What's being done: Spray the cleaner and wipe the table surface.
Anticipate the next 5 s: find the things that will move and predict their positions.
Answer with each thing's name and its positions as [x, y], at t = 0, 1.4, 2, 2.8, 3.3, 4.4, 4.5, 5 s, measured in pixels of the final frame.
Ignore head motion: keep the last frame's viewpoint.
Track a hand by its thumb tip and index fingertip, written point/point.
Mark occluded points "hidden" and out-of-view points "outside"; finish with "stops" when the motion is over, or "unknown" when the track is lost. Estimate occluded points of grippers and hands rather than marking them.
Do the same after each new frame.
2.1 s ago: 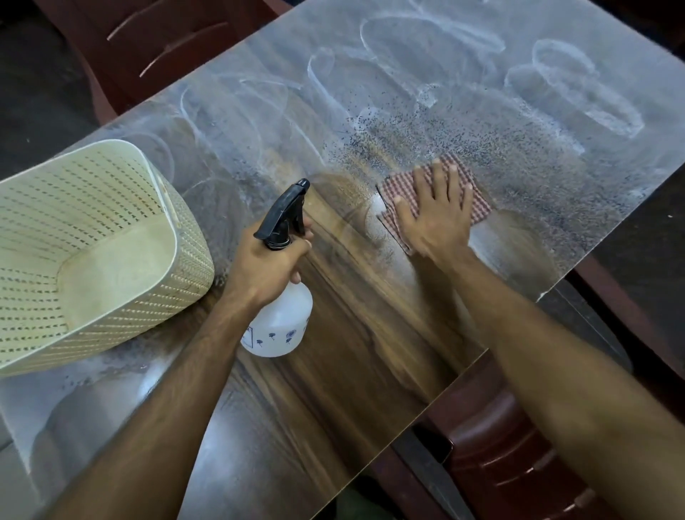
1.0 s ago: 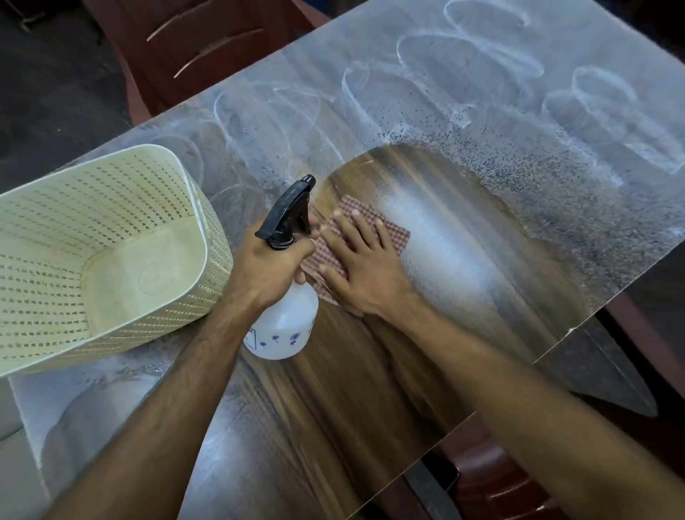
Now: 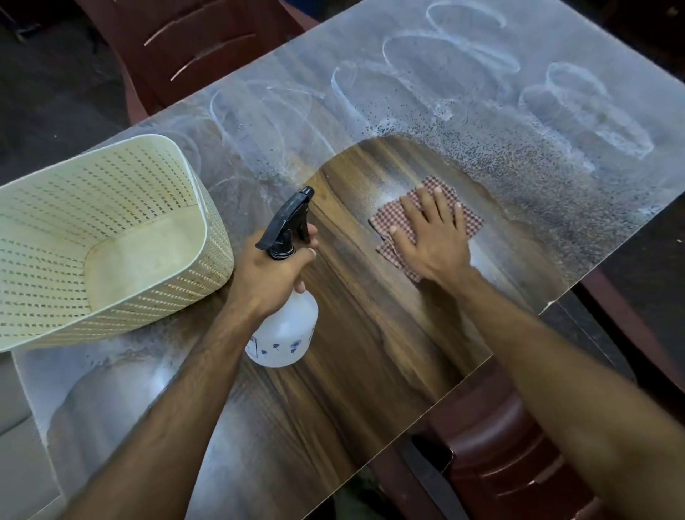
white spray bottle with black trigger: [283, 299] [296, 438] outside outside outside outside outside outside
red checkered cloth: [424, 225] [455, 296] [462, 318] [464, 313] [456, 302] [531, 319] [559, 328] outside
left hand: [310, 248]/[315, 233] [334, 377]/[342, 359] [341, 503]/[353, 481] outside [509, 519]/[510, 498] [612, 512]/[623, 489] outside/[669, 492] outside
right hand: [395, 226]/[407, 197] [425, 296]/[441, 261] [448, 349]/[465, 302] [476, 343]/[474, 299] [452, 329]/[451, 291] [571, 313]/[538, 296] [602, 320]/[566, 302] outside

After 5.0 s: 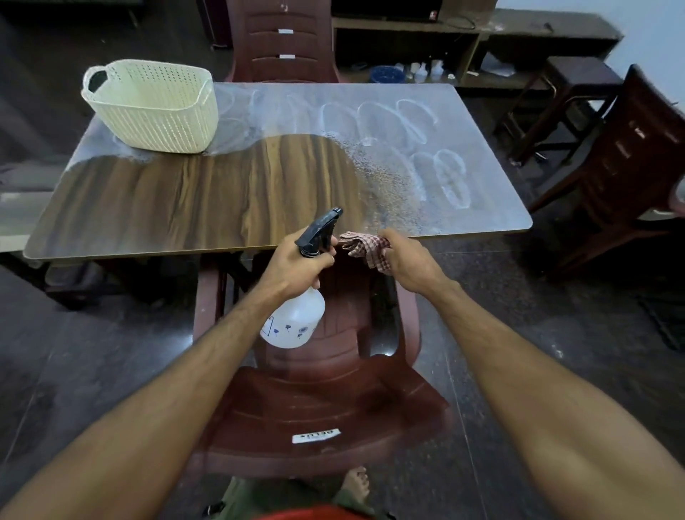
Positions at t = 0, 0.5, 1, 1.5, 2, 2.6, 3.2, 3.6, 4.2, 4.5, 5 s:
white spray bottle with black trigger: [299, 294] [335, 300] [369, 294] [403, 282] [389, 230] [389, 221] [420, 243] [399, 198] [396, 198] [392, 203] [377, 186]
red checkered cloth: [367, 250] [415, 266] [451, 245] [473, 207] [450, 158] [428, 133] [425, 122] [442, 119] [434, 136] [425, 178] [389, 156]
left hand: [328, 258]/[335, 246] [363, 265]/[370, 254] [386, 256]/[390, 247] [413, 242]/[412, 237] [396, 196]/[394, 193] [391, 190]/[387, 190] [417, 214]/[414, 210] [400, 167]/[394, 167] [395, 169]/[390, 165] [386, 174]/[383, 170] [368, 162]/[364, 155]
right hand: [389, 249]/[378, 237] [436, 267]/[425, 253] [470, 243]/[458, 234] [491, 206]/[478, 198] [468, 155]/[456, 150] [440, 128]/[431, 127] [434, 117]/[426, 115] [452, 114]/[444, 110] [445, 135]/[436, 133] [425, 189]/[419, 185] [382, 164]/[375, 151]

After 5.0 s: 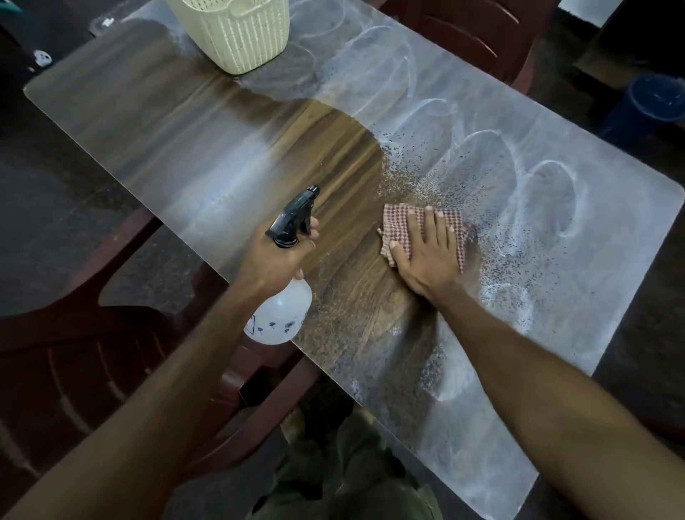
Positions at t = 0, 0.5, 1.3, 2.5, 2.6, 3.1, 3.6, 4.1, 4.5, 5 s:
white spray bottle with black trigger: [281, 284] [280, 262] [270, 233] [210, 279] [204, 289] [169, 328] [174, 326] [196, 319] [209, 316] [245, 323]
red checkered cloth: [422, 237] [439, 221] [398, 156] [379, 223] [355, 223] [350, 280] [332, 315] [319, 318] [318, 295] [402, 298]
left hand: [307, 242]/[313, 227] [305, 221]/[310, 207] [291, 194]/[298, 181] [228, 236]/[233, 220] [224, 246]/[228, 231] [190, 283]/[195, 267] [199, 283]/[206, 268] [223, 278]/[230, 265] [238, 277]/[246, 264] [278, 284]/[285, 272]
right hand: [396, 242]/[416, 213] [415, 225]/[435, 198] [375, 160]/[390, 137] [355, 233]/[369, 204] [328, 235]/[343, 204] [323, 292]/[339, 256] [311, 334]/[323, 294] [294, 339]/[308, 300] [290, 310]/[309, 275] [373, 302]/[397, 271]

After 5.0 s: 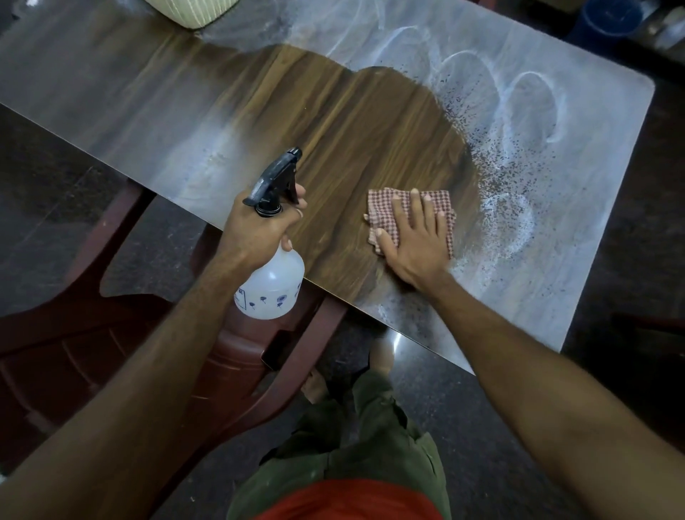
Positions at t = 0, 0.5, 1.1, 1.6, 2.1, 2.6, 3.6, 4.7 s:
white spray bottle with black trigger: [271, 254] [307, 242] [337, 235] [350, 219] [366, 187] [377, 178] [359, 178] [357, 202]
red checkered cloth: [410, 222] [436, 242] [455, 244] [450, 261] [446, 225] [450, 168] [475, 120] [448, 210]
left hand: [295, 211]/[302, 195] [334, 202]/[343, 186] [364, 199]/[376, 183] [376, 182]/[388, 166] [389, 150]/[400, 134] [399, 142]/[406, 127] [375, 142]/[382, 126] [376, 165]/[382, 148]
right hand: [383, 230]/[400, 199] [409, 255]/[423, 220] [428, 253]/[445, 221] [425, 272]/[437, 238] [424, 241]/[429, 208] [428, 183]/[437, 152] [452, 125]/[465, 101] [430, 230]/[430, 198]

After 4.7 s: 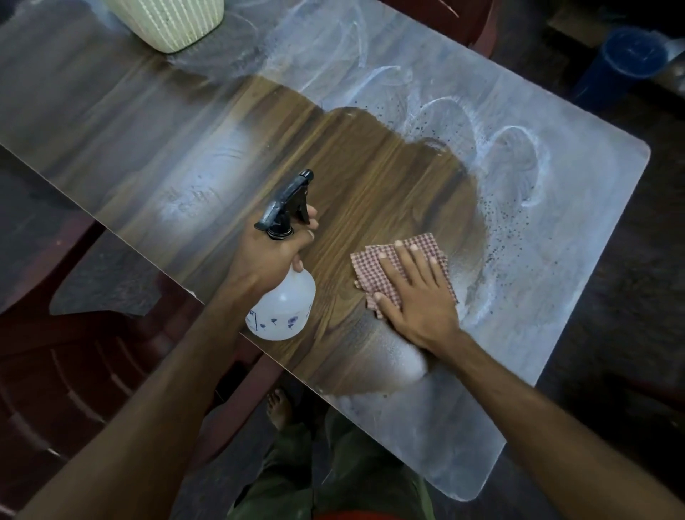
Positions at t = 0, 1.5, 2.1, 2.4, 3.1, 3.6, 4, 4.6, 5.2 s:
white spray bottle with black trigger: [281, 273] [231, 355] [217, 377] [221, 379] [279, 395] [346, 368] [372, 328] [381, 281] [328, 355]
red checkered cloth: [402, 273] [426, 329] [389, 373] [360, 345] [403, 375] [406, 378] [405, 378] [403, 375] [487, 383]
left hand: [307, 234]/[314, 217] [259, 312]/[268, 295] [252, 334]/[260, 320] [257, 341]/[266, 326] [334, 371]/[347, 360] [405, 363]/[409, 357] [432, 302]/[427, 302] [438, 250]/[432, 248] [380, 334]/[390, 329]
right hand: [379, 294]/[386, 257] [397, 337]/[417, 299] [360, 387]/[378, 344] [328, 358]/[354, 319] [372, 377]/[401, 344] [370, 376]/[400, 347] [372, 376]/[403, 345] [370, 376]/[400, 345] [455, 384]/[481, 349]

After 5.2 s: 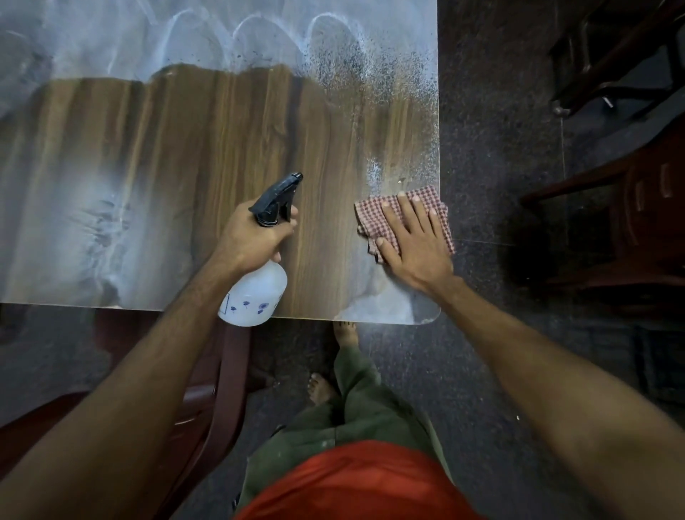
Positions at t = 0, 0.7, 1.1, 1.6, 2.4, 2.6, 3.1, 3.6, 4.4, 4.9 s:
white spray bottle with black trigger: [258, 267] [253, 299] [254, 305] [256, 294] [264, 269] [259, 249] [292, 181] [300, 144] [308, 123] [294, 119]
red checkered cloth: [404, 224] [405, 274] [364, 291] [377, 269] [393, 270] [408, 211] [403, 199] [374, 177] [408, 86] [386, 116]
left hand: [290, 225]/[295, 217] [276, 257]/[283, 241] [278, 261]/[286, 246] [282, 253]/[291, 237] [293, 223]/[299, 210] [285, 203]/[291, 189] [311, 142]/[317, 124] [318, 105]/[322, 89] [322, 85]/[328, 63] [306, 78]/[307, 62]
right hand: [381, 239]/[388, 204] [382, 289]/[390, 251] [343, 314]/[349, 274] [352, 287]/[364, 248] [372, 286]/[379, 248] [381, 218]/[395, 185] [383, 214]/[384, 182] [359, 203]/[355, 171] [387, 98]/[392, 71] [372, 136]/[367, 110]

